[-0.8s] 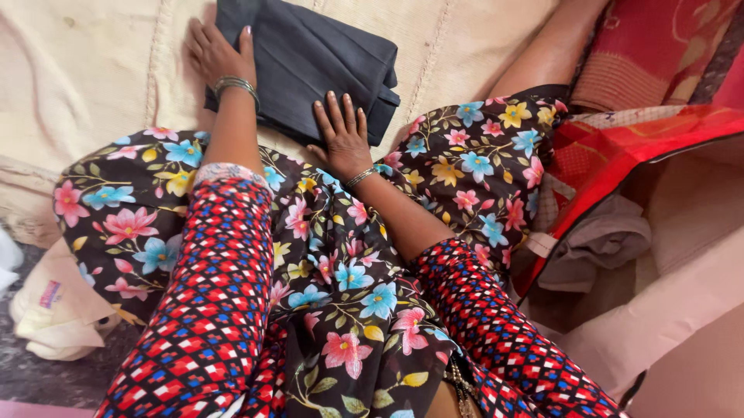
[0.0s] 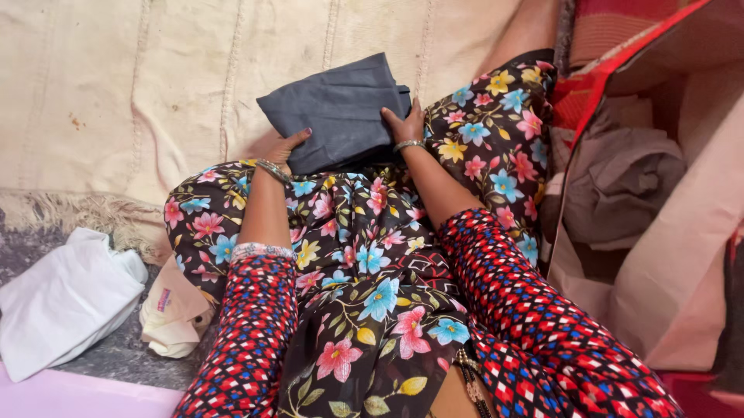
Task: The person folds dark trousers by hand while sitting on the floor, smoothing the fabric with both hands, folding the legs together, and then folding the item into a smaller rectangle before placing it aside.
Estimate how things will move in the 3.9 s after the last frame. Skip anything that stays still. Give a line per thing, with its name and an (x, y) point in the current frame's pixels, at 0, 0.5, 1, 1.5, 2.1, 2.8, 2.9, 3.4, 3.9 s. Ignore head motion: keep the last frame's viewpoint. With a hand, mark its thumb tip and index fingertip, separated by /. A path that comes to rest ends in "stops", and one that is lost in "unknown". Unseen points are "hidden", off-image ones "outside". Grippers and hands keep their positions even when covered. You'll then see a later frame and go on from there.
dark grey folded trousers: (337, 113) (322, 155) (342, 228) (367, 226) (531, 192) (676, 123) (673, 121) (681, 129) (681, 129)
red storage bag with pale pink lining: (651, 197) (651, 197) (651, 197) (651, 197) (651, 197) (608, 203) (609, 201) (614, 208) (659, 217)
left hand: (308, 134)/(306, 126) (271, 192)/(281, 176) (257, 254)/(269, 229) (280, 237)/(293, 206) (427, 126)/(431, 123) (604, 122)/(586, 121) (607, 126)/(591, 122) (554, 140)/(553, 134) (414, 161)/(421, 154)
right hand: (385, 111)/(420, 98) (389, 136)/(380, 129) (394, 179)/(360, 187) (430, 218)/(404, 211) (532, 216)/(514, 195) (638, 193)/(642, 190) (627, 191)/(632, 189) (629, 198)/(641, 201) (497, 167)/(543, 134)

